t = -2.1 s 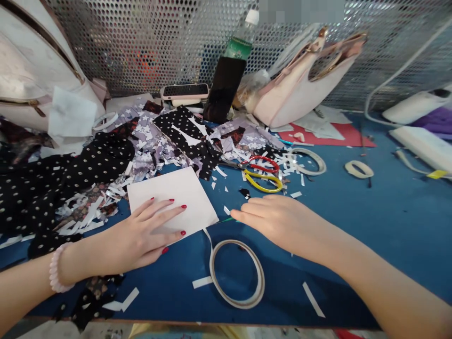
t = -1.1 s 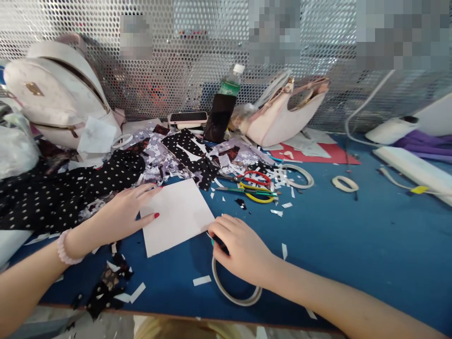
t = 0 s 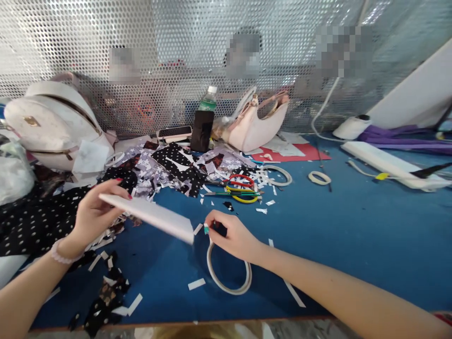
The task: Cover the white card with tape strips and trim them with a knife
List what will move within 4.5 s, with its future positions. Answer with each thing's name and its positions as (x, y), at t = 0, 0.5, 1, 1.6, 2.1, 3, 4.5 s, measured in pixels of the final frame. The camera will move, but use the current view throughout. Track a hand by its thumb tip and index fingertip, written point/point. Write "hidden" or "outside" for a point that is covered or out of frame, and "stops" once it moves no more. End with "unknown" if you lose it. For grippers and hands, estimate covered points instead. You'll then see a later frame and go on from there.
white card: (154, 216) (184, 200) (195, 235) (201, 237) (197, 235) (191, 232) (195, 230)
white tape roll: (229, 266) (229, 257) (231, 269) (233, 277) (228, 250) (232, 255) (220, 311)
left hand: (126, 197)/(122, 183) (144, 203)/(140, 178) (153, 232)/(166, 207) (156, 232)/(170, 210) unknown
right hand: (209, 229)/(210, 230) (208, 222)/(215, 222) (203, 226)/(213, 225) (202, 230)/(218, 217) (206, 228)/(216, 214) (215, 229)/(210, 223) (193, 280)/(174, 284)

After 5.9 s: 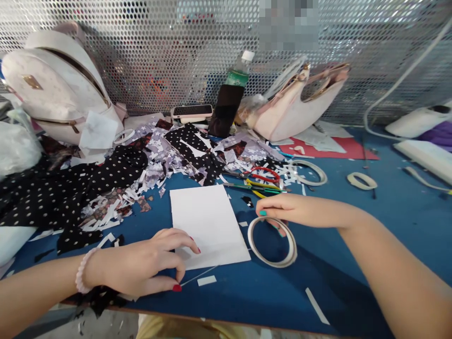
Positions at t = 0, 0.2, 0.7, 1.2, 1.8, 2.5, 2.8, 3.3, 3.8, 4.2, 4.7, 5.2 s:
left hand: (175, 282)/(178, 289) (176, 281)/(178, 287) (176, 279)/(177, 285) (181, 267)/(181, 271) (173, 236)/(175, 244) (174, 238)/(178, 243) (174, 239)/(173, 254) (175, 253)/(164, 273) (174, 256)/(153, 272) (175, 258)/(158, 266) (174, 255)/(173, 264) (173, 258)/(171, 263)
right hand: (254, 217)/(269, 226) (258, 213)/(280, 225) (268, 204)/(280, 215) (206, 258)/(198, 258) (206, 254)/(198, 253) (202, 246)/(194, 252) (202, 247)/(195, 252) (203, 249)/(194, 252) (203, 248)/(194, 253) (204, 249)/(195, 252) (201, 246)/(196, 251) (202, 244)/(194, 250)

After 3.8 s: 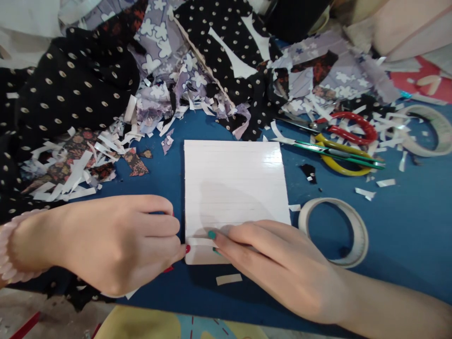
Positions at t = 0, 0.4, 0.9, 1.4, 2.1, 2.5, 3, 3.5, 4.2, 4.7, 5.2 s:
left hand: (179, 255)/(146, 272) (180, 254)/(154, 259) (180, 255)/(176, 255) (177, 252)/(174, 252) (177, 252)/(180, 250) (176, 254)/(174, 254) (178, 257)/(176, 255) (179, 254)/(177, 257) (179, 255)/(176, 254) (185, 250)/(173, 253) unknown

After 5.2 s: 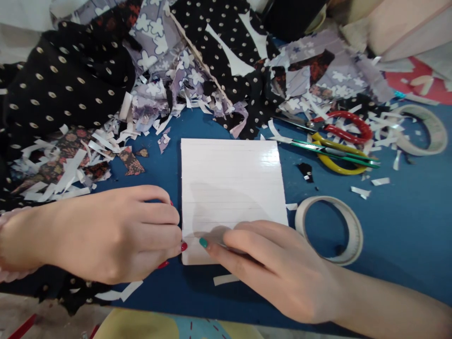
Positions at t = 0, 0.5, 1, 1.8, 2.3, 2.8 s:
right hand: (229, 253)/(206, 248) (231, 234)/(237, 255) (228, 244)/(248, 283) (232, 250)/(256, 286) (235, 245)/(249, 280) (235, 242)/(245, 276)

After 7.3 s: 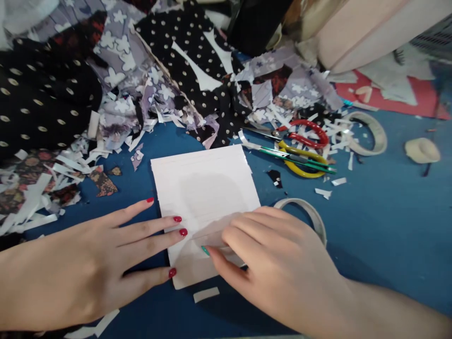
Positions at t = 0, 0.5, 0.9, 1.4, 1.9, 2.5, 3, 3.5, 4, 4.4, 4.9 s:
white card: (210, 213) (207, 214) (210, 214) (208, 213) (206, 214) (205, 213) (205, 214) (199, 217) (185, 223) (184, 221) (185, 225)
left hand: (139, 283)/(174, 277) (143, 278)/(170, 276) (140, 277)/(168, 273) (141, 279)/(169, 276) (148, 282)/(172, 275) (150, 277)/(174, 272) (150, 278)/(171, 268) (152, 291)/(170, 272) (148, 297)/(179, 284) (140, 283)/(180, 288) (134, 280)/(174, 281)
right hand: (216, 233)/(231, 260) (239, 222)/(245, 251) (234, 213)/(237, 233) (235, 212)/(223, 222) (236, 221)/(226, 236) (233, 234)/(223, 241) (225, 247)/(211, 240) (213, 252)/(204, 243) (214, 268)/(204, 252) (266, 283)/(228, 253) (243, 226)/(243, 224)

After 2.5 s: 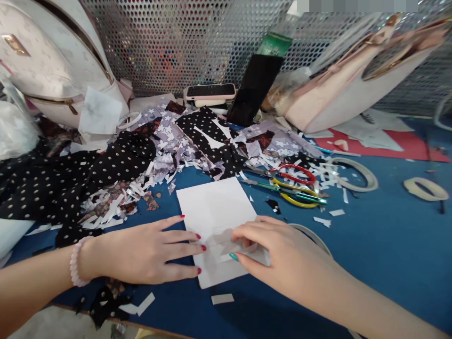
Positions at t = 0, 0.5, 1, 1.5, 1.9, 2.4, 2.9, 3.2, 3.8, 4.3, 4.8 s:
white card: (222, 230) (222, 230) (217, 232) (206, 237) (206, 236) (206, 241) (207, 240) (210, 240) (201, 241) stops
white tape roll: (309, 241) (309, 241) (309, 241) (309, 241) (309, 241) (309, 241) (309, 241) (309, 241) (309, 241) (300, 269) (271, 245)
left hand: (181, 270)/(198, 273) (181, 270)/(196, 270) (182, 280)/(195, 273) (178, 290)/(202, 284) (171, 280)/(203, 287) (167, 277)/(198, 282) (168, 272)/(197, 280) (171, 273)/(196, 282) (178, 278)/(194, 275) (179, 282)/(207, 234) (180, 281)/(208, 239)
right hand: (245, 247)/(236, 250) (241, 263)/(227, 251) (230, 265)/(222, 252) (231, 274)/(221, 258) (259, 261)/(238, 252) (250, 237)/(251, 237) (257, 256)/(268, 258) (273, 256)/(277, 260) (252, 244)/(250, 253) (247, 250)/(254, 259) (242, 255)/(258, 260)

